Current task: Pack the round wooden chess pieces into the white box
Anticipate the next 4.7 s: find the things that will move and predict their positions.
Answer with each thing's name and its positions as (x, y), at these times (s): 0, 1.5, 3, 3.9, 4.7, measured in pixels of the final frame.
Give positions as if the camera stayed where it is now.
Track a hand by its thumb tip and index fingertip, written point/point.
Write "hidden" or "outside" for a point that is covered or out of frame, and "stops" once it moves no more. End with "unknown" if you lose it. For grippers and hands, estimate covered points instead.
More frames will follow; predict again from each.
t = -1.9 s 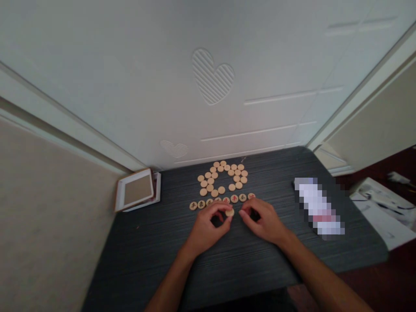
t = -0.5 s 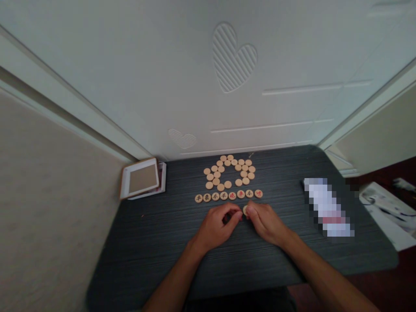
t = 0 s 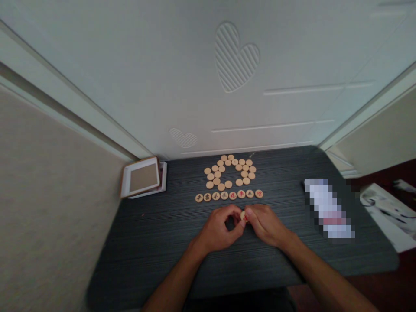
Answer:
round wooden chess piece with red character: (244, 215) (272, 190) (267, 193) stops
round wooden chess piece with black character: (239, 167) (239, 167) (239, 167) (236, 170) (235, 184)
left hand: (245, 221)/(243, 224) (244, 219)/(246, 217) (243, 221)/(247, 220) (239, 213)/(242, 212) (236, 209)/(238, 207)
right hand: (246, 212)/(246, 225) (272, 185)/(273, 187) (273, 184)/(271, 188) (233, 171)/(236, 170) (232, 186)/(233, 179)

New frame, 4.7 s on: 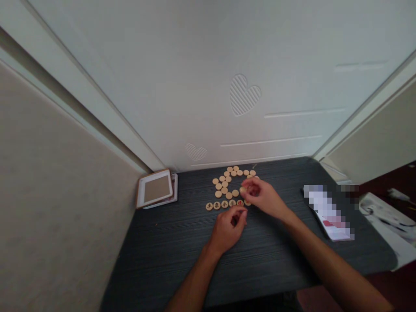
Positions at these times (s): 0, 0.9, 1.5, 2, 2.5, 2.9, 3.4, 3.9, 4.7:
round wooden chess piece with black character: (243, 191) (248, 208) (252, 221) (253, 219) (262, 216) (280, 196) stops
left hand: (245, 214)/(247, 212) (251, 217)/(252, 217) (246, 215)/(251, 214) (256, 228)/(253, 216) (255, 229)/(253, 218) (254, 224)/(253, 221) (254, 223)/(253, 222) (244, 203)/(247, 202) (234, 196)/(232, 191)
right hand: (241, 192)/(241, 186) (252, 223)/(251, 214) (250, 224)/(253, 218) (257, 219)/(255, 218) (262, 216)/(263, 215) (279, 193)/(284, 198) (280, 193)/(284, 200) (283, 199)/(285, 207) (283, 200)/(284, 208)

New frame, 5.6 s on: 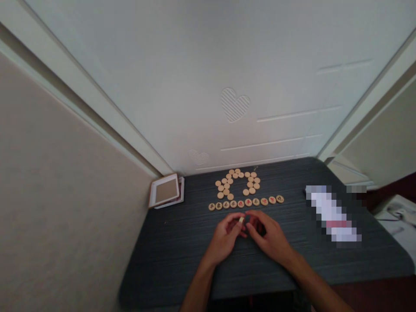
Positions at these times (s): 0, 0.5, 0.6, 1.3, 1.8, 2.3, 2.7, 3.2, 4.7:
round wooden chess piece with red character: (241, 221) (245, 221) (245, 222) (230, 220) (211, 217) stops
round wooden chess piece with black character: (254, 174) (254, 174) (254, 174) (254, 174) (254, 174) (254, 174) (254, 174) (253, 175) (242, 220)
left hand: (244, 222)/(247, 217) (245, 225)/(245, 219) (246, 226)/(246, 220) (231, 227)/(231, 217) (213, 221)/(211, 213) (211, 221)/(211, 214) (210, 222)/(210, 215) (209, 223)/(207, 220) (240, 223)/(239, 216)
right hand: (249, 227)/(246, 216) (247, 226)/(246, 219) (247, 225)/(246, 219) (251, 222)/(246, 217) (249, 223)/(245, 222) (249, 222)/(245, 225) (254, 212)/(251, 207) (264, 179)/(253, 174) (244, 220)/(241, 215)

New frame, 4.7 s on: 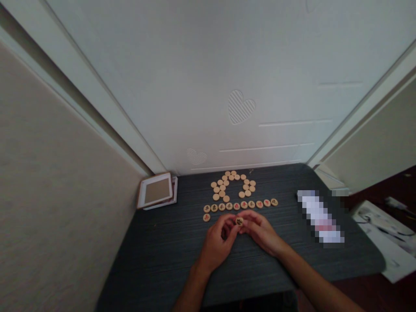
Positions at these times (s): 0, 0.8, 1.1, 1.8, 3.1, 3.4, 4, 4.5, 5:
round wooden chess piece with black character: (240, 222) (238, 226) (236, 226) hidden (226, 227) (219, 220) (214, 217) stops
left hand: (237, 225)/(237, 218) (232, 224)/(236, 222) (232, 225)/(235, 219) (236, 228)/(236, 223) (227, 234)/(229, 230) (218, 229)/(223, 223) (215, 227)/(219, 221) (210, 200)/(212, 197) (216, 199)/(216, 198)
right hand: (242, 222)/(238, 216) (235, 229)/(235, 227) (237, 224)/(240, 228) (240, 220)/(240, 226) (239, 223)/(240, 229) (239, 224)/(239, 230) (241, 223)/(240, 229) (251, 210)/(246, 208) (236, 202)/(226, 200)

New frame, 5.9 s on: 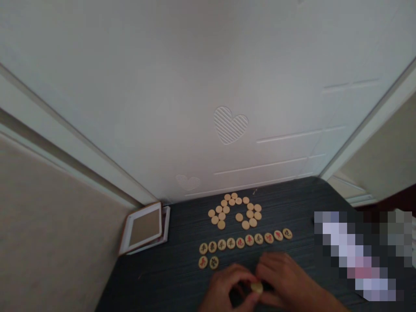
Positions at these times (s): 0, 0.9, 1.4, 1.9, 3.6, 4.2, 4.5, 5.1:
round wooden chess piece with black character: (257, 286) (253, 280) (251, 274) (249, 269) hidden (225, 261) stops
round wooden chess piece with red character: (222, 224) (222, 224) (222, 224) (222, 224) (222, 224) (222, 224) (222, 225) (242, 246)
left hand: (256, 297)/(260, 289) (259, 292)/(255, 276) (250, 285)/(253, 264) (246, 274)/(249, 270) unknown
right hand: (253, 296)/(261, 285) (254, 272)/(255, 291) (252, 269)/(255, 286) (250, 275)/(257, 287) (254, 262)/(260, 270) (260, 220)/(257, 217) (263, 210)/(260, 209) (260, 241)/(254, 240)

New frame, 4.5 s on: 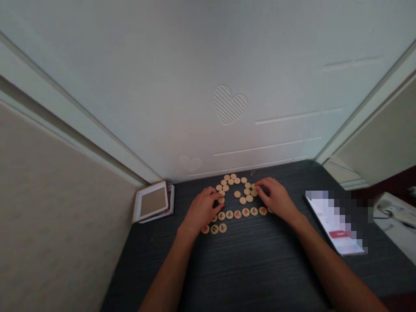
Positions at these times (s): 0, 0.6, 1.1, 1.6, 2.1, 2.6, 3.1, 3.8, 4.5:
round wooden chess piece with red character: (221, 200) (238, 215) (247, 245) (248, 245) (251, 243) (239, 237) (236, 233) (232, 228) (232, 228)
left hand: (222, 203)/(224, 200) (241, 218)/(244, 220) (247, 244)/(247, 239) (244, 246)/(250, 239) (254, 252)/(250, 242) (226, 259)/(228, 249) (222, 258)/(226, 251) stops
right hand: (258, 187)/(255, 187) (253, 210)/(248, 210) (253, 247)/(249, 242) (253, 247)/(251, 244) (256, 242)/(254, 241) (240, 237)/(239, 236) (240, 238)/(236, 235) (242, 249)/(233, 232) (260, 191)/(253, 189)

